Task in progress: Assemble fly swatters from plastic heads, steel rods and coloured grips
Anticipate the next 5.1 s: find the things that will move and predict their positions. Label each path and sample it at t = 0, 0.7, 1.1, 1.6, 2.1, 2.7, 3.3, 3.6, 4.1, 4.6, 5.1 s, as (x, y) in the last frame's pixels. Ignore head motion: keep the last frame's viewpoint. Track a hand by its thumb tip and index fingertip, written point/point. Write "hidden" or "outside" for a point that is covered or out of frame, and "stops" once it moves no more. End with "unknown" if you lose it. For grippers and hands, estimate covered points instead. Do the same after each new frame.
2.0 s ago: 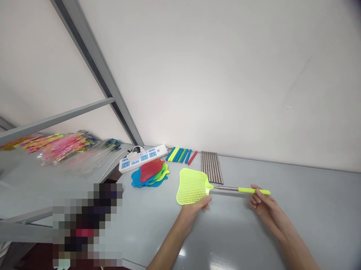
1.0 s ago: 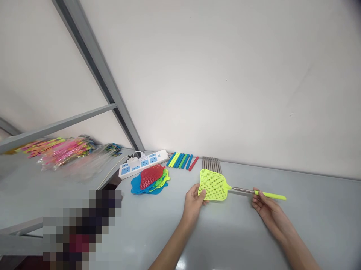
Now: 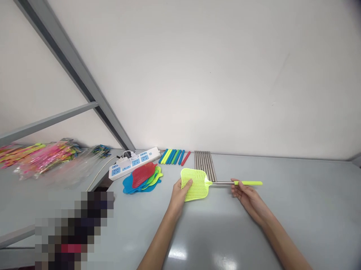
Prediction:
neon yellow telescopic fly swatter: (217, 183) (218, 182) (219, 184) (221, 186) (256, 171) (243, 164) (243, 161) stops
red plastic swatter head: (143, 174) (143, 174) (143, 174) (143, 174) (143, 174) (143, 174) (143, 174) (143, 174) (142, 174) (147, 172) (178, 184)
left hand: (192, 180)/(194, 176) (196, 181)/(196, 178) (197, 181)/(197, 178) (197, 181)/(199, 179) (198, 183)/(202, 190) (200, 185)/(202, 192) (200, 185)/(202, 192) (194, 177)/(196, 180) (157, 174)/(154, 166) (151, 178)/(153, 170) (178, 200)/(183, 182)
right hand: (241, 182)/(233, 180) (242, 181)/(233, 179) (241, 182)/(233, 182) (237, 184)/(232, 181) (267, 172)/(271, 171) (252, 162)/(253, 160) (254, 160)/(255, 159) (245, 173)/(240, 171) (217, 174)/(220, 175) (215, 174)/(218, 174) (223, 176)/(224, 176)

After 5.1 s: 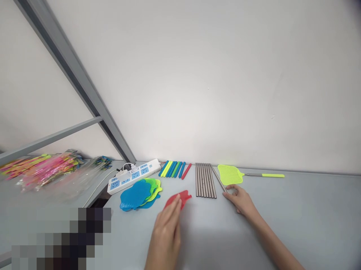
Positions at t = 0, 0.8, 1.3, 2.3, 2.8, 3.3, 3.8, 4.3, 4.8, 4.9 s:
neon yellow telescopic fly swatter: (248, 174) (248, 174) (248, 174) (248, 174) (248, 174) (248, 174) (252, 178) (253, 198) (223, 226) (221, 226)
red plastic swatter head: (177, 201) (196, 237) (202, 221) (190, 226) (135, 189) (138, 191) stops
steel rod: (219, 179) (223, 183) (234, 179) (232, 196) (230, 178) (216, 182) stops
left hand: (178, 219)/(183, 198) (205, 244)/(196, 207) (207, 206)/(205, 199) (200, 202)/(202, 208) (158, 186)/(155, 193) (162, 181)/(165, 180) (198, 207)/(202, 210) (215, 222)/(222, 224) (220, 209)/(226, 224) (217, 208)/(220, 223)
right hand: (225, 191)/(227, 190) (235, 195)/(236, 201) (253, 187)/(251, 185) (251, 186)/(248, 190) (244, 183)/(246, 187) (219, 190)/(221, 184) (250, 180)/(249, 177) (251, 198)/(249, 200) (220, 227)/(233, 244) (217, 226)/(226, 242)

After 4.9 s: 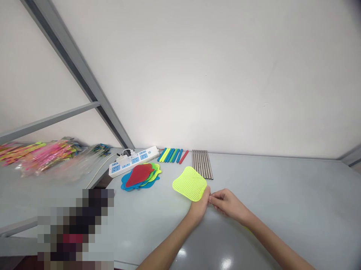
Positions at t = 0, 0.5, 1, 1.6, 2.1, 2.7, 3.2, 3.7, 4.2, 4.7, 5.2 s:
neon yellow telescopic fly swatter: (213, 198) (212, 203) (211, 201) (207, 199) (213, 204) (212, 202) (204, 201) (202, 201) (203, 202) (201, 200) (201, 192)
left hand: (210, 185)/(212, 197) (210, 186)/(208, 201) (199, 178)/(212, 192) (196, 179)/(215, 183) (208, 189)/(224, 194) (207, 182)/(224, 192) (197, 189)/(212, 191) (197, 186)/(208, 191) (197, 185)/(203, 196) (185, 178)/(192, 182) (177, 179)/(181, 181)
right hand: (210, 198)/(216, 210) (211, 199)/(215, 210) (214, 202)/(215, 215) (208, 198)/(208, 212) (210, 199)/(209, 210) (215, 202)/(216, 217) (206, 194)/(208, 211) (202, 192)/(200, 205) (201, 194)/(201, 208) (212, 210)/(215, 225) (228, 207)/(221, 190)

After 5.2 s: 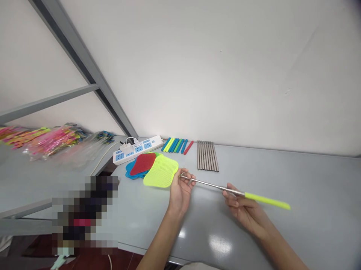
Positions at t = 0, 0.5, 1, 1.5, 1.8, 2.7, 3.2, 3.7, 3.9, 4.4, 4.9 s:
neon yellow telescopic fly swatter: (209, 184) (214, 184) (213, 184) (215, 182) (215, 181) (209, 184) (200, 191) (209, 184) (211, 182) (212, 179) (209, 178)
left hand: (182, 169)/(187, 172) (202, 174)/(208, 189) (219, 179)/(213, 191) (215, 178)/(206, 188) (213, 177)/(203, 186) (208, 176)/(204, 191) (219, 184)/(212, 198) (225, 180)/(214, 189) (222, 178)/(212, 186) (216, 175)/(205, 182) (211, 174)/(201, 182)
right hand: (236, 200)/(228, 183) (230, 178)/(223, 182) (224, 175)/(225, 187) (229, 173)/(233, 185) (230, 172)/(232, 183) (230, 176)/(230, 184) (223, 179)/(224, 192) (235, 174)/(236, 185) (239, 173)/(240, 184) (244, 172)/(242, 180) (244, 171)/(244, 180)

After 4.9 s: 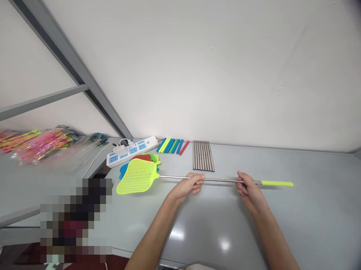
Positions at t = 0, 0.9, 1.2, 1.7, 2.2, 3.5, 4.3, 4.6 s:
neon yellow telescopic fly swatter: (204, 179) (177, 192) (182, 187) (182, 183) (181, 181) (180, 179) (167, 173) (165, 173)
left hand: (205, 175)/(195, 183) (216, 183)/(208, 198) (218, 182)/(208, 193) (213, 179)/(203, 189) (206, 176)/(196, 187) (217, 177)/(216, 194) (210, 174)/(203, 180) (207, 172)/(198, 180)
right hand: (239, 171)/(239, 180) (221, 179)/(223, 193) (224, 178)/(225, 189) (228, 175)/(227, 186) (233, 173)/(232, 182) (229, 177)/(227, 187) (221, 170)/(223, 181) (224, 169)/(226, 181)

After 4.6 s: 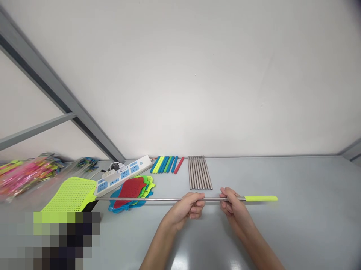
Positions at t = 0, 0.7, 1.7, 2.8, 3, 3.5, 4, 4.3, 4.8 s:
neon yellow telescopic fly swatter: (161, 200) (166, 198) (168, 199) (172, 199) (173, 198) (176, 199) (185, 203) (194, 197) (213, 191)
left hand: (205, 194)/(197, 203) (201, 193)/(189, 201) (206, 192)/(201, 208) (202, 193)/(195, 204) (202, 193)/(195, 203) (205, 194)/(200, 208) (214, 198)/(211, 211) (204, 190)/(200, 206) (178, 180)/(182, 192)
right hand: (223, 188)/(226, 201) (229, 186)/(232, 197) (233, 187)/(235, 197) (240, 184)/(242, 193) (240, 185)/(241, 194) (236, 184)/(234, 196) (222, 193)/(218, 201) (232, 187)/(225, 195) (240, 183)/(241, 194)

